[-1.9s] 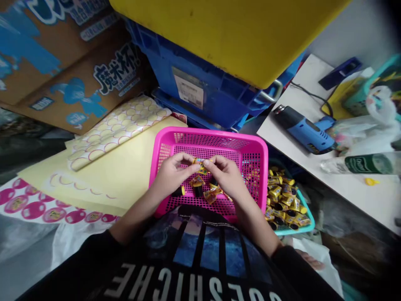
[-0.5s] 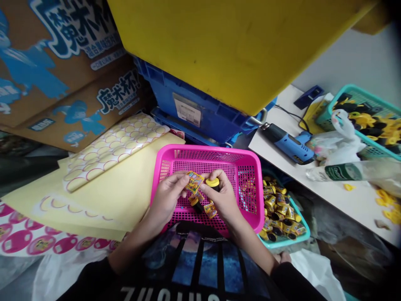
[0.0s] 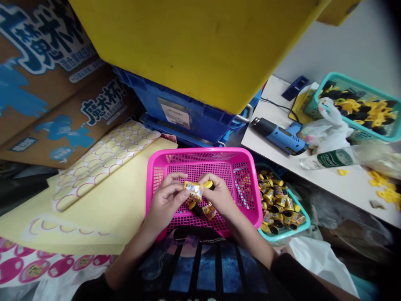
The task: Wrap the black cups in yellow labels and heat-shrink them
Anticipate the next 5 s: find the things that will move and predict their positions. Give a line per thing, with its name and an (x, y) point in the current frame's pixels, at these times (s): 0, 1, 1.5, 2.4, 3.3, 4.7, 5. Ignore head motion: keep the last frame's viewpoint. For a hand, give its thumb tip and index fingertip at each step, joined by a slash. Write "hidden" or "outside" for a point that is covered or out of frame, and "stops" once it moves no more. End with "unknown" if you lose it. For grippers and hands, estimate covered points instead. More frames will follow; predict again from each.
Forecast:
black cup with yellow cap: (208, 186) (210, 192) (207, 193) hidden (200, 209) (197, 209) (197, 205)
yellow printed label sleeve: (194, 189) (189, 185) (190, 184) (204, 217) (211, 202) stops
left hand: (189, 190)/(190, 197) (193, 185)/(192, 179) (197, 189)/(189, 184) (209, 230)/(208, 197) (205, 217)/(202, 207) (203, 212)/(202, 204) (203, 209)/(202, 199)
right hand: (193, 188)/(198, 189) (206, 200)/(205, 187) (202, 206)/(204, 188) (207, 226)/(206, 217) (213, 204)/(209, 205) (207, 211)/(207, 209) (208, 206)/(207, 207)

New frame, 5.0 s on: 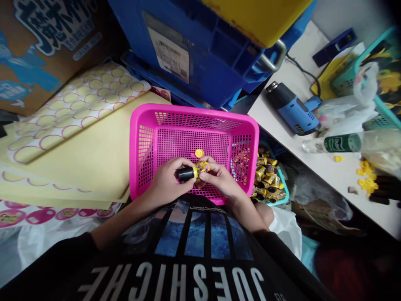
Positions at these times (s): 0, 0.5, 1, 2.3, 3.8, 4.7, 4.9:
black cup with yellow cap: (187, 173) (183, 167) (182, 165) (183, 164) (190, 190) (186, 190) (186, 189)
yellow printed label sleeve: (202, 169) (199, 162) (200, 159) (202, 160) (213, 194) stops
left hand: (193, 178)/(193, 168) (193, 171)/(185, 164) (191, 166)/(186, 158) (193, 168)/(191, 158) (195, 200)/(206, 197) (194, 200)/(198, 191) (196, 198)/(201, 184)
right hand: (199, 176)/(198, 176) (196, 174)/(195, 169) (196, 170)/(193, 165) (193, 169)/(194, 164) (212, 192)/(207, 186) (215, 189)/(205, 185) (210, 186)/(205, 182)

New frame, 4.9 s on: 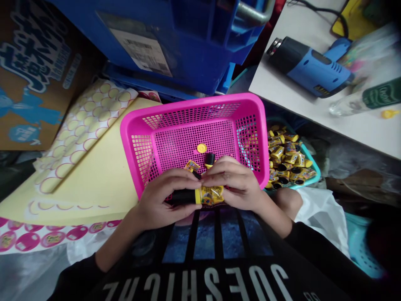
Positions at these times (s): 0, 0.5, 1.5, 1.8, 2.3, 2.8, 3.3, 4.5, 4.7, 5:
black cup with yellow cap: (186, 196) (189, 192) (190, 187) (188, 181) (189, 182) (186, 173) (187, 169) (184, 169) (185, 171) (184, 173)
yellow printed label sleeve: (212, 195) (209, 180) (209, 169) (208, 173) (208, 172) (205, 166) (205, 163) (200, 159) stops
left hand: (199, 202)/(199, 188) (194, 192)/(199, 187) (196, 189)/(196, 180) (198, 186)/(196, 173) (197, 183)/(194, 172) (202, 178)/(193, 169) (200, 171)/(194, 166) (196, 171)/(190, 161) (197, 173)/(190, 164) (195, 174)/(187, 165)
right hand: (211, 188)/(202, 186) (222, 169)/(221, 174) (205, 174)/(202, 175) (206, 177)/(203, 178) (203, 189)/(201, 182) (203, 184)/(200, 175) (202, 181)/(204, 174) (199, 173)/(196, 168) (200, 175)/(197, 171) (198, 173)/(195, 172)

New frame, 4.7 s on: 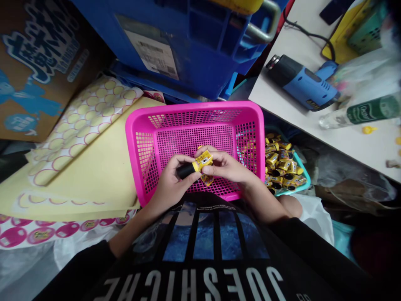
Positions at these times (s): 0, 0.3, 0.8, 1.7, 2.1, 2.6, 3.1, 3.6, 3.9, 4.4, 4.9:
black cup with yellow cap: (187, 170) (186, 171) (184, 168) (182, 167) (180, 168) (180, 168) (178, 167) (177, 164) (177, 164) stops
yellow printed label sleeve: (204, 160) (201, 159) (199, 161) (199, 159) (197, 160) (196, 160) (194, 159) (194, 156) (193, 155) (193, 155) (191, 153)
left hand: (199, 172)/(193, 163) (197, 172)/(189, 164) (191, 163)/(188, 161) (193, 164)/(188, 162) (191, 167)/(185, 162) (190, 167)/(185, 162) (185, 159)/(184, 159) (183, 156)/(181, 156) (182, 155)/(180, 155) (181, 153)/(179, 155) (179, 152)/(178, 153)
right hand: (202, 173)/(199, 169) (200, 171)/(197, 171) (195, 176)/(195, 170) (195, 178)/(194, 171) (196, 171)/(192, 172) (192, 178)/(191, 173) (190, 173)/(190, 170) (184, 170)/(186, 163) (182, 168)/(184, 161) (182, 169)/(182, 160) (184, 162)/(179, 157)

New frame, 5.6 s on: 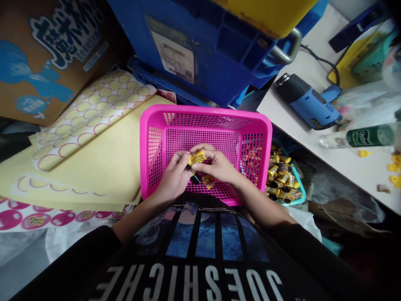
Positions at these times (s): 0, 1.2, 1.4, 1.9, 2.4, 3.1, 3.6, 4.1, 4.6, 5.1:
black cup with yellow cap: (186, 163) (179, 152) (190, 155) (178, 157) (175, 164) (168, 164) (169, 164) (177, 162) (178, 161) (178, 169)
yellow printed label sleeve: (197, 157) (230, 176) (230, 173) (229, 165) stops
yellow printed label sleeve: hidden (201, 171) (201, 171) (195, 171) (192, 152) (191, 161) (195, 157) (195, 155) (197, 154) (197, 160)
left hand: (187, 153)/(187, 155) (180, 146)/(182, 143) (190, 151)/(192, 145) (179, 151)/(180, 148) (183, 156)/(183, 156) (185, 163)/(182, 166) (182, 159)/(183, 160) (181, 166)/(181, 156) (188, 166)/(186, 152) (188, 172)/(184, 161)
right hand: (191, 167)/(191, 163) (224, 164)/(233, 166) (210, 156)/(211, 154) (198, 162)/(202, 164) (199, 149)/(203, 155) (192, 155)/(198, 158) (195, 157)/(195, 160) (196, 157)/(192, 160) (191, 163)/(189, 161) (191, 172)/(190, 170)

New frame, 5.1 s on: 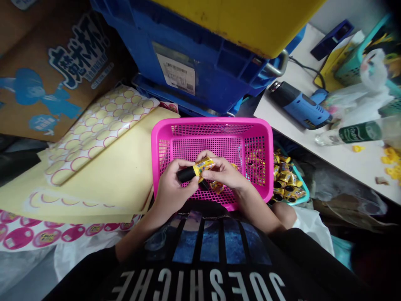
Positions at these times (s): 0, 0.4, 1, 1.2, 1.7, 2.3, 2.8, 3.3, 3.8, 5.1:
black cup with yellow cap: (188, 174) (189, 175) (183, 166) (184, 165) (190, 165) (195, 170) (193, 169) (201, 167) (301, 171) hidden
yellow printed label sleeve: (233, 168) (233, 168) (233, 168) (233, 168) (233, 168) (233, 168) (233, 168) (233, 168) (233, 168) (208, 158)
yellow printed label sleeve: (206, 165) (204, 164) (198, 160) (198, 160) (199, 161) (197, 168) (191, 173) (199, 170) (302, 171) hidden
left hand: (197, 177)/(193, 166) (197, 177)/(194, 169) (190, 166)/(187, 159) (189, 166)/(187, 160) (191, 165)/(190, 157) (191, 168)/(193, 151) (186, 167)/(195, 149) (193, 162)/(205, 153) (213, 162)/(214, 160) (215, 164)/(210, 155)
right hand: (202, 176)/(199, 174) (202, 177)/(201, 173) (194, 171)/(195, 166) (192, 173)/(197, 167) (192, 178)/(191, 162) (186, 187)/(190, 173) (186, 184)/(188, 171) (196, 183)/(192, 173) (292, 173)/(296, 179) (228, 166)/(226, 155)

